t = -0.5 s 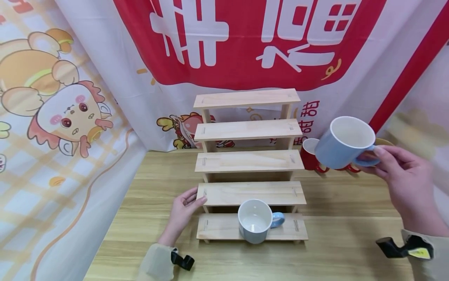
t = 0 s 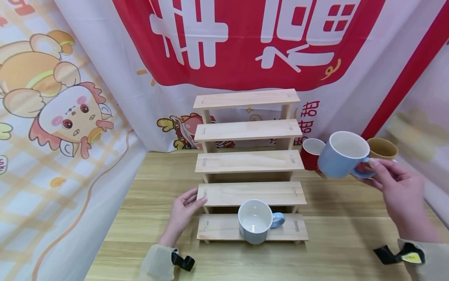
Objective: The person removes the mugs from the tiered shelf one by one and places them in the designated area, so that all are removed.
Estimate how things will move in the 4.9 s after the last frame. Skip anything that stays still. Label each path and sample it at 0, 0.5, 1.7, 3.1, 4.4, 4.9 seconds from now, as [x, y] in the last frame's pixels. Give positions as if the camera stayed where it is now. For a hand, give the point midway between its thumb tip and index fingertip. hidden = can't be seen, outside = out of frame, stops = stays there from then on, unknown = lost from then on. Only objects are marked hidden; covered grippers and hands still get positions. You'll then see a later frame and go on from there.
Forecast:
light blue mug: [344, 155] [331, 173] [327, 184] [331, 187] stops
right hand: [363, 160] [347, 178] [338, 188] [321, 169] [269, 212] [269, 214]

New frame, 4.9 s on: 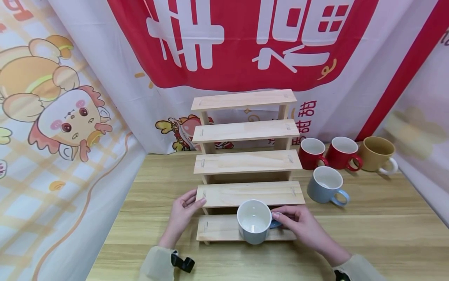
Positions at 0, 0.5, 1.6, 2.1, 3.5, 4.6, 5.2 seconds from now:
light blue mug: [255, 222] [255, 222] [256, 221] [256, 221] [313, 189] [379, 163] [363, 176]
right hand: [267, 214] [268, 213] [270, 214] [270, 214] [334, 185] [399, 169] [380, 180]

